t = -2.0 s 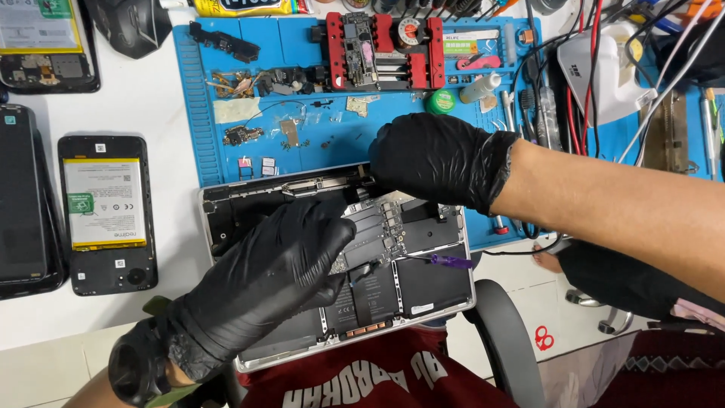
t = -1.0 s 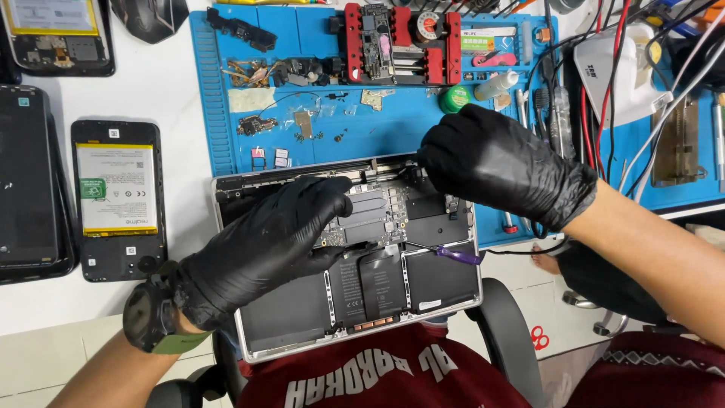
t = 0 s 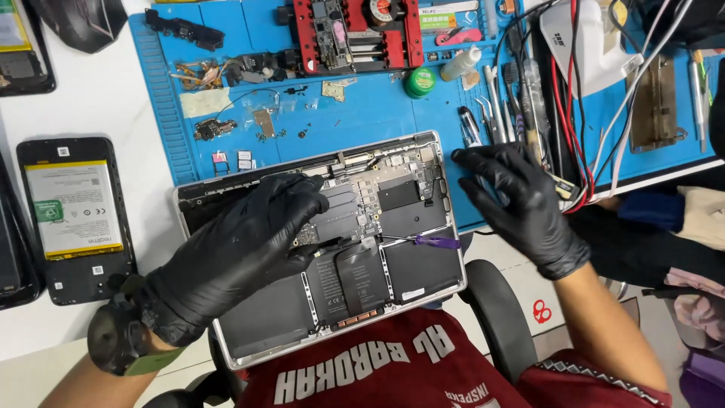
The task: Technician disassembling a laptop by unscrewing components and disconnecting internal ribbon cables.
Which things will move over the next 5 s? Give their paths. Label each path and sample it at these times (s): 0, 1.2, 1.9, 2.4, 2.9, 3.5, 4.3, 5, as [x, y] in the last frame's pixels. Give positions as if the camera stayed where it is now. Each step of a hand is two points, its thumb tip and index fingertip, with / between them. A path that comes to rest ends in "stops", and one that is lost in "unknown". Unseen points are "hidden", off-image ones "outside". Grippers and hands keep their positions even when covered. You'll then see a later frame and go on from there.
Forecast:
logic board with heat pipe: [342, 211] [315, 249] [305, 217] [315, 217] [312, 225] [308, 218] [306, 228] [315, 229]
left hand: [303, 260]/[321, 189] [318, 260]/[313, 205] [262, 248]/[250, 234] [275, 271]/[268, 264] [278, 267]/[270, 254] [269, 273]/[264, 263] [260, 270]/[271, 249] [361, 275]/[272, 255]
right hand: [465, 178]/[463, 151] [302, 219]/[289, 219] [320, 197]/[305, 160] [319, 193]/[310, 151] [300, 211]/[285, 152] [298, 191]/[301, 168] [299, 189]/[310, 181] [288, 192]/[309, 182]

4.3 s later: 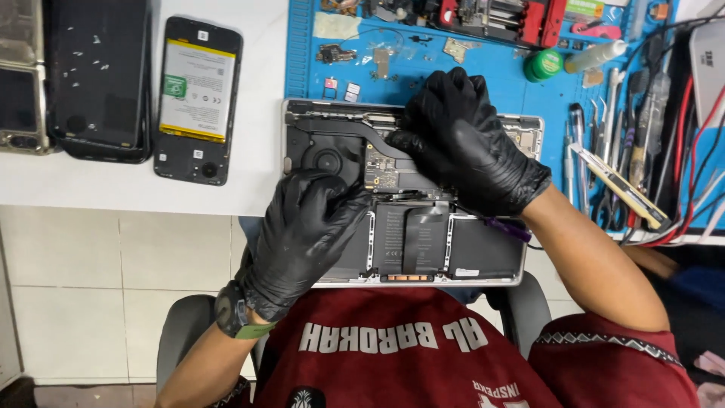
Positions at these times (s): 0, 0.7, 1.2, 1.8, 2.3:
left hand: [345, 198]/[368, 179] [443, 230]/[369, 184] [399, 210]/[370, 195] [398, 212]/[354, 190] [418, 225]/[367, 195]
right hand: [407, 131]/[420, 125] [399, 129]/[419, 127] [400, 125]/[416, 114] [400, 121]/[414, 107] [398, 141]/[411, 107]

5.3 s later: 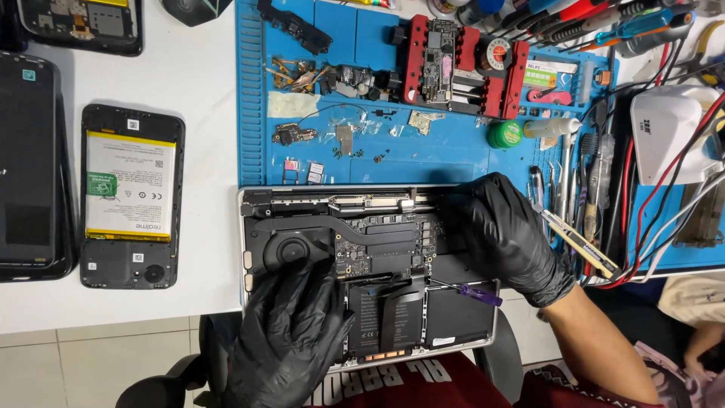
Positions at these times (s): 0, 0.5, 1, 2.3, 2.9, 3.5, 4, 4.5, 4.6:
open silver laptop: [372, 275] [372, 275] [372, 275] [372, 275] [372, 275] [372, 275] [380, 278] [380, 280] [384, 285]
logic board with heat pipe: [385, 244] [385, 244] [385, 244] [366, 254] [386, 240] stops
right hand: [466, 210]/[447, 195] [440, 199]/[449, 189] [454, 230]/[453, 210] [322, 228]/[335, 176] [474, 234]/[459, 212] [506, 263]/[501, 230] [531, 259]/[523, 239] [517, 249]/[509, 239] [516, 254]/[506, 231]

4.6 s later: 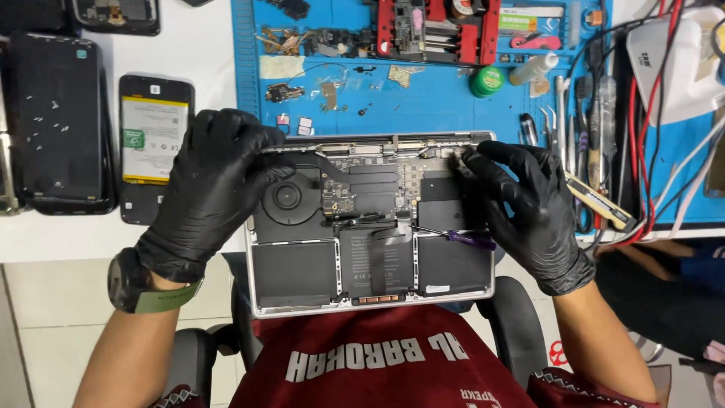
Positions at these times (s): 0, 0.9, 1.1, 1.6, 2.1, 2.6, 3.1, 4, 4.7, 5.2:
logic board with heat pipe: [373, 187] [358, 204] [353, 201] [360, 183] [360, 184] [358, 195] [361, 195] [357, 194] [370, 187] [370, 186]
left hand: [287, 165]/[278, 137] [229, 159]/[217, 124] [231, 155]/[222, 131] [213, 167]/[236, 132] [210, 167]/[230, 151] [227, 146]/[229, 150] [229, 147]/[227, 140] [182, 116]/[182, 126] [257, 167]/[239, 154] [246, 162]/[259, 140]
right hand: [491, 182]/[473, 153] [296, 185]/[269, 126] [291, 175]/[260, 118] [267, 178]/[243, 146] [268, 177]/[258, 151] [265, 160]/[246, 144] [265, 168]/[251, 152] [270, 173]/[259, 152] [274, 168]/[265, 154] [276, 159]/[261, 141]

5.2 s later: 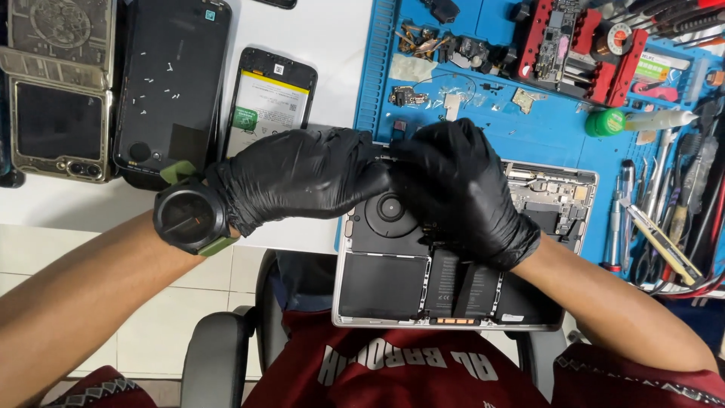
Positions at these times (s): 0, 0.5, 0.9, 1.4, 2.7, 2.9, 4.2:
cream utility knife: [662, 243] [662, 243] [662, 243] [662, 243] [662, 243] [662, 243] [665, 227]
left hand: [370, 168]/[396, 151] [368, 155]/[362, 136] [357, 134]/[368, 141] [422, 235]/[440, 209] [420, 244]/[430, 210] [419, 245]/[429, 215] [463, 238]/[436, 243]
right hand: [396, 169]/[394, 150] [515, 120]/[506, 109] [638, 222]/[628, 211] [619, 250]/[623, 234] [454, 218]/[440, 190] [446, 219]/[452, 187] [661, 231]/[681, 219]

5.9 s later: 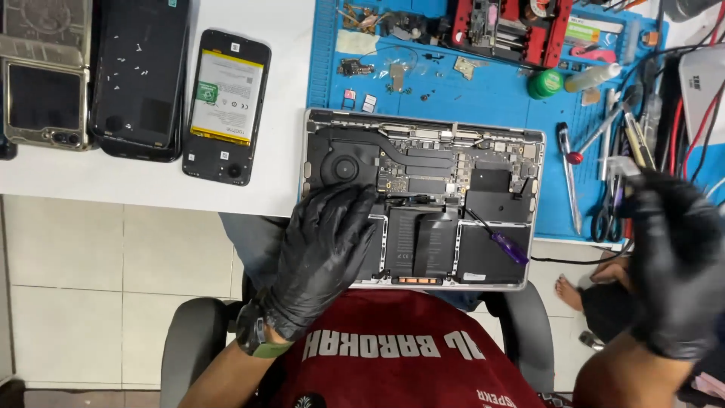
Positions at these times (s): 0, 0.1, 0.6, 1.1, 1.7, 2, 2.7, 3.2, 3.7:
curved metal tweezers: [623, 167] [496, 175] [410, 190] [411, 203] [408, 189] [405, 185] [404, 189] stops
left hand: [369, 226]/[364, 192] [374, 223]/[346, 188] [371, 223]/[376, 192] [374, 230]/[376, 195] [378, 167]/[359, 162] [376, 178]/[359, 170] [381, 180]/[366, 131] [364, 198]/[355, 153] [373, 190]/[357, 167]
right hand: [640, 186]/[628, 169] [520, 195]/[519, 174] [430, 213]/[423, 182] [430, 230]/[434, 213] [427, 201]/[416, 193] [418, 194]/[408, 196] [423, 204]/[408, 166] [423, 199]/[409, 182] [420, 205]/[411, 194]

